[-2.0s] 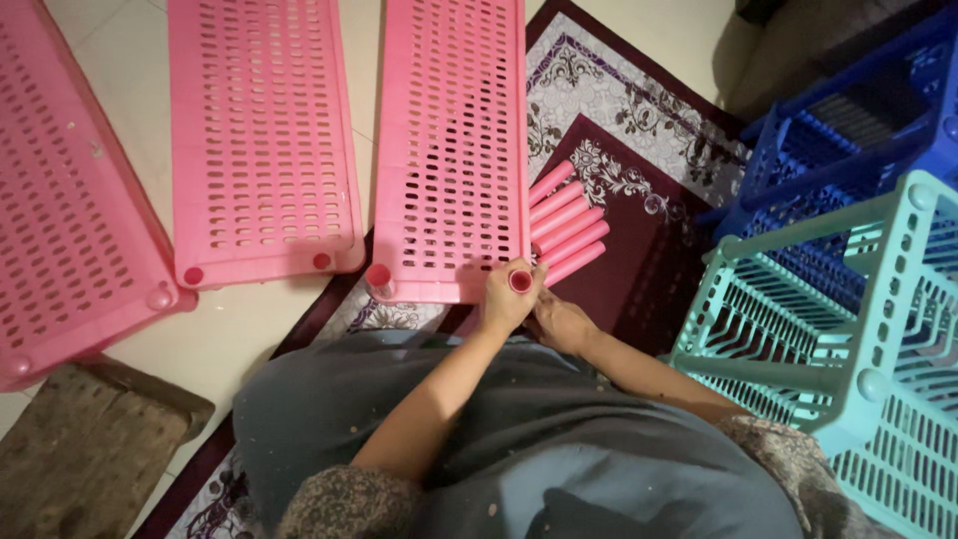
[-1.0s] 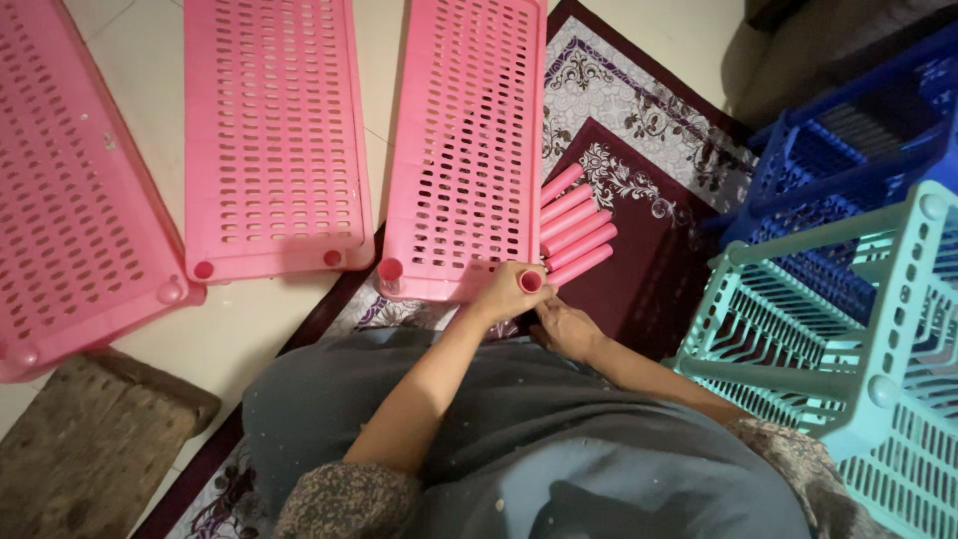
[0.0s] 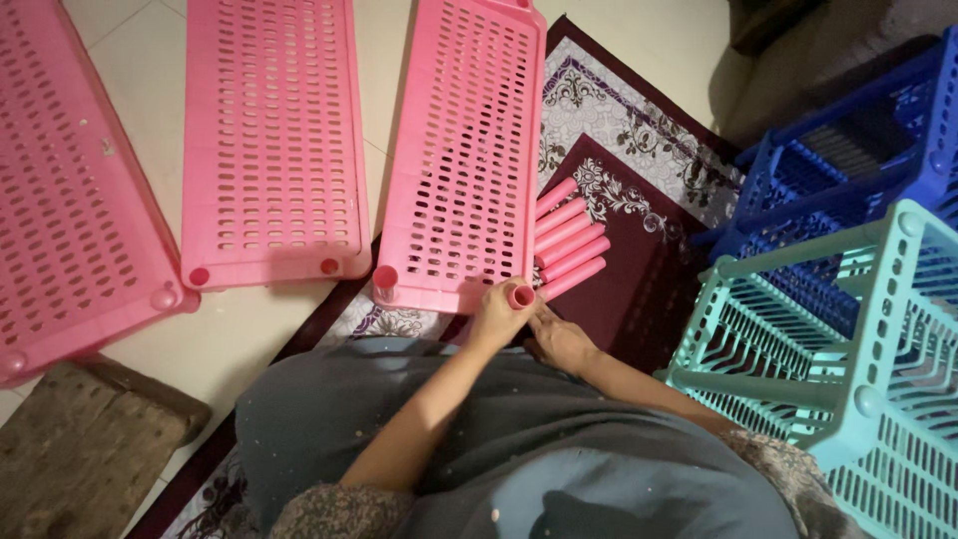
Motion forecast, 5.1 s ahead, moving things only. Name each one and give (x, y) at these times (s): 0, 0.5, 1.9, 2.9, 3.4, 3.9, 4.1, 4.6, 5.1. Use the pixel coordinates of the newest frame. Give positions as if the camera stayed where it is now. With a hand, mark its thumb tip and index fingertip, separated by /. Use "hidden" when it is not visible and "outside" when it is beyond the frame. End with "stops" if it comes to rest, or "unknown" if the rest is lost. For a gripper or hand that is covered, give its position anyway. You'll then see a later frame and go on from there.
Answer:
left hand: (543, 293)/(527, 296) (540, 306)/(531, 307) (467, 284)/(408, 267) (408, 256)/(395, 277) (404, 254)/(393, 275) (401, 261)/(393, 266) (416, 293)/(360, 280) (405, 303)/(370, 287) (413, 311)/(385, 286)
right hand: (529, 345)/(526, 303) (532, 349)/(530, 306) (530, 344)/(521, 299) (526, 342)/(522, 295) (482, 298)/(484, 295) (480, 310)/(482, 292) (485, 317)/(483, 286) (507, 322)/(492, 290) (527, 272)/(525, 278)

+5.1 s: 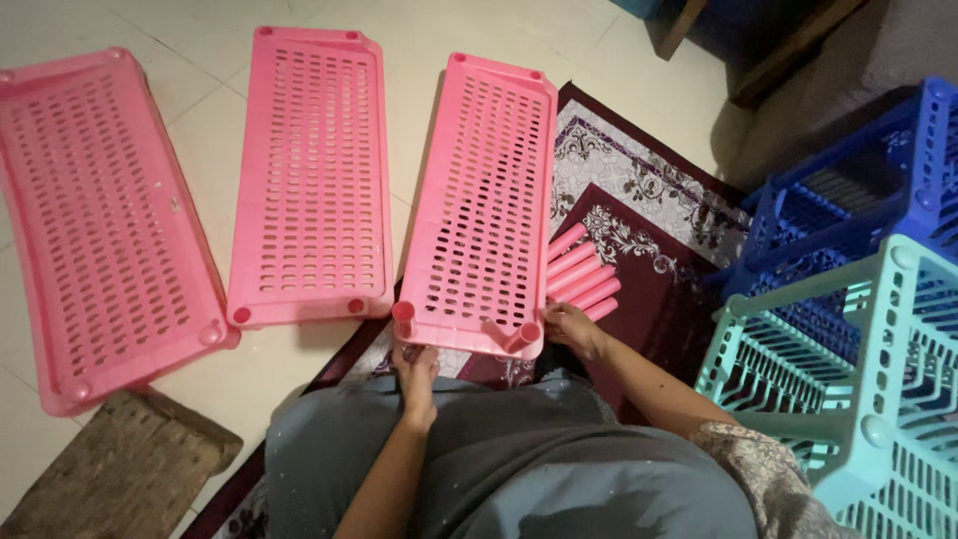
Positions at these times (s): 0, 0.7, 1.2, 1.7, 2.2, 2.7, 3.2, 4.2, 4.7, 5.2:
pink perforated plastic shelf: (484, 195) (478, 176) (439, 211) (436, 224) (498, 191) (555, 191) (540, 218) (545, 186) (539, 182) (473, 194)
pink plastic tube: (521, 338) (499, 274) (418, 328) (365, 350) (375, 346) (390, 245) (363, 218) (329, 130) (350, 97) (324, 66)
pink plastic tube: (404, 319) (362, 235) (280, 268) (238, 285) (265, 234) (349, 151) (364, 143) (376, 64) (412, 56) (402, 56)
left hand: (432, 349)/(406, 325) (429, 332)/(385, 299) (393, 344)/(355, 324) (355, 373)/(329, 345) (363, 344)/(355, 315) (371, 316)/(366, 298) (485, 287)/(482, 279) (437, 230)/(442, 228) (535, 264)/(524, 249) (476, 248)/(472, 242)
right hand: (541, 310)/(540, 316) (516, 280)/(503, 282) (506, 268)/(491, 278) (504, 249)/(500, 244) (553, 246)/(548, 225) (579, 248)/(579, 230) (545, 270)/(538, 268) (631, 245)/(634, 233) (594, 239)/(586, 236) (524, 309)/(513, 299)

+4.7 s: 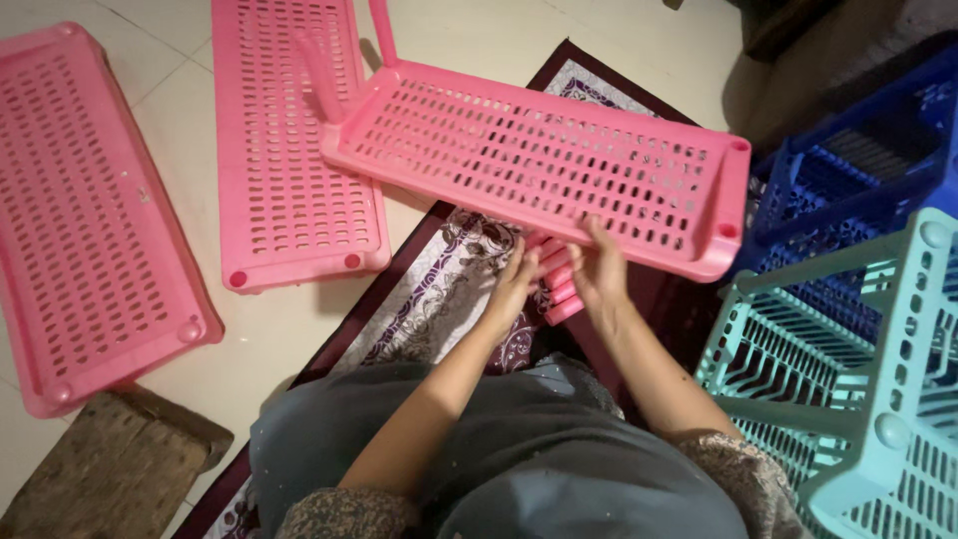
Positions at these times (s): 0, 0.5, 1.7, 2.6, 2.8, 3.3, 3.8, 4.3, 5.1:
pink perforated plastic shelf: (531, 162) (462, 178) (440, 183) (447, 168) (447, 166) (441, 180) stops
pink plastic tube: (319, 78) (288, 44) outside (389, 12) hidden hidden hidden hidden hidden
pink plastic tube: (382, 27) (372, 27) outside (480, 13) hidden hidden hidden hidden hidden
pink plastic tube: (566, 310) (566, 310) (566, 310) (566, 310) (566, 310) (566, 310) (574, 312) (573, 305) (362, 410)
left hand: (530, 253)/(518, 235) (467, 236)/(464, 229) (396, 238)/(407, 226) (395, 303)/(384, 290) (404, 313)/(387, 298) (409, 324)/(406, 307) (410, 325)/(407, 306) (411, 323)/(410, 309) (400, 318)/(401, 305)
right hand: (594, 222)/(585, 218) (520, 299)/(509, 288) (588, 281)/(557, 287) (523, 305)/(522, 293) (528, 301)/(528, 295) (589, 285)/(595, 283) (565, 292)/(605, 279) (575, 285)/(576, 277) (454, 319)/(458, 292)

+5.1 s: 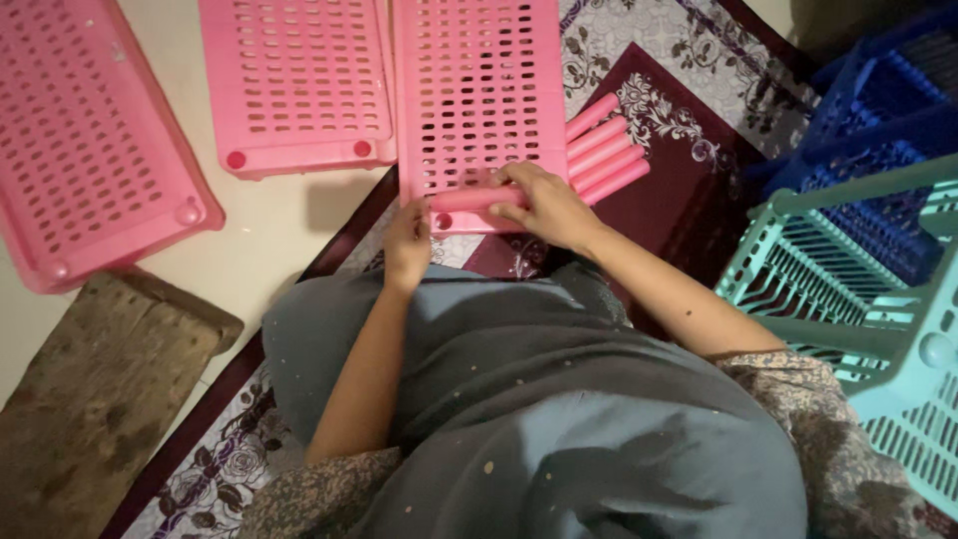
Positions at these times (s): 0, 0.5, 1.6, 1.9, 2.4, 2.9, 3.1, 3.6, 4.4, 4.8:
pink plastic tube: (476, 199) (457, 214) (452, 198) (444, 204) (406, 205) (384, 212) (390, 211) (376, 209) (400, 199) (420, 193)
left hand: (426, 215)/(428, 201) (430, 215)/(433, 199) (471, 213)/(451, 180) (490, 187)/(469, 198) (486, 191)/(466, 201) (488, 193)/(468, 194) (482, 191)/(466, 204) (486, 194)/(466, 201) (479, 195)/(456, 197) (480, 197)/(461, 213)
right hand: (491, 209)/(497, 181) (478, 222)/(469, 185) (471, 225)/(466, 161) (512, 248)/(505, 199) (515, 248)/(503, 202) (521, 248)/(507, 203) (521, 248)/(504, 203) (519, 248)/(504, 202) (514, 268)/(498, 204) (505, 280)/(495, 205)

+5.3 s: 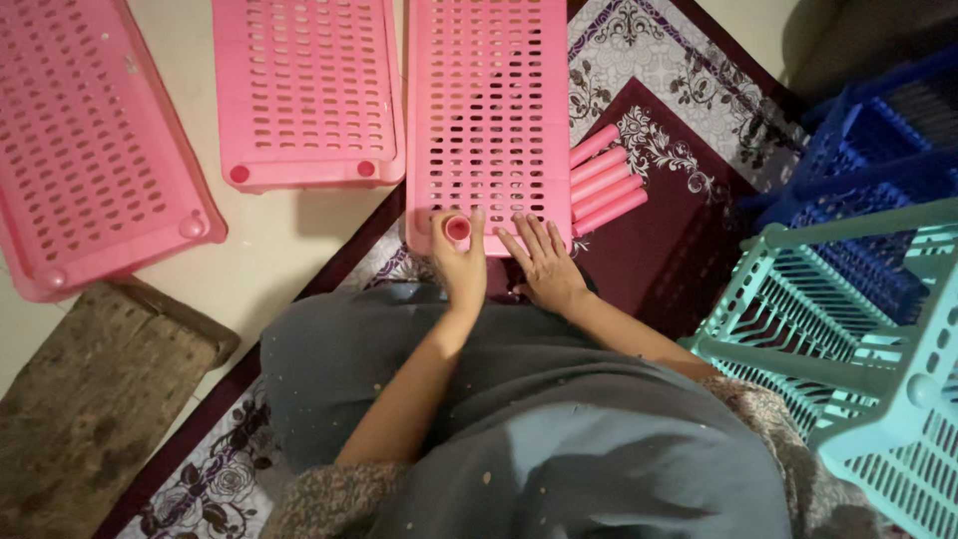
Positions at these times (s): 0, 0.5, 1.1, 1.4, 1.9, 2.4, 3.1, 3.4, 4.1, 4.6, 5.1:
left hand: (480, 216)/(466, 222) (484, 222)/(467, 231) (488, 215)/(472, 230) (483, 216)/(469, 227) (488, 222)/(469, 234) stops

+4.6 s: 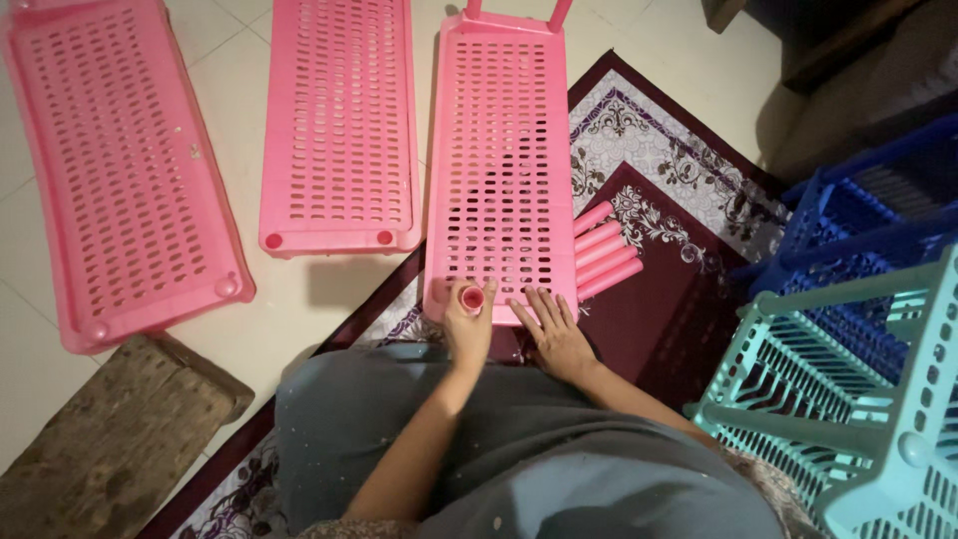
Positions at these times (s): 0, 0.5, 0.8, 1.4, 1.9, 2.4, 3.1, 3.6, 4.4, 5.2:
pink plastic tube: (611, 279) (611, 279) (611, 279) (611, 279) (611, 279) (611, 279) (611, 279) (611, 279) (619, 271) (623, 299)
left hand: (494, 284)/(481, 294) (496, 288)/(483, 299) (493, 285)/(478, 302) (486, 298)/(468, 289) (490, 301)/(479, 304) (489, 289)/(476, 296) (489, 288)/(474, 301) (481, 293)/(464, 284) (481, 293)/(469, 295) (480, 293)/(467, 294)
right hand: (528, 353)/(517, 298) (528, 350)/(515, 298) (531, 350)/(513, 299) (533, 350)/(513, 299) (530, 354)/(514, 300) (530, 355)/(513, 300) (530, 354)/(513, 299) (528, 342)/(521, 292) (601, 304)/(593, 280) (606, 269)/(612, 268)

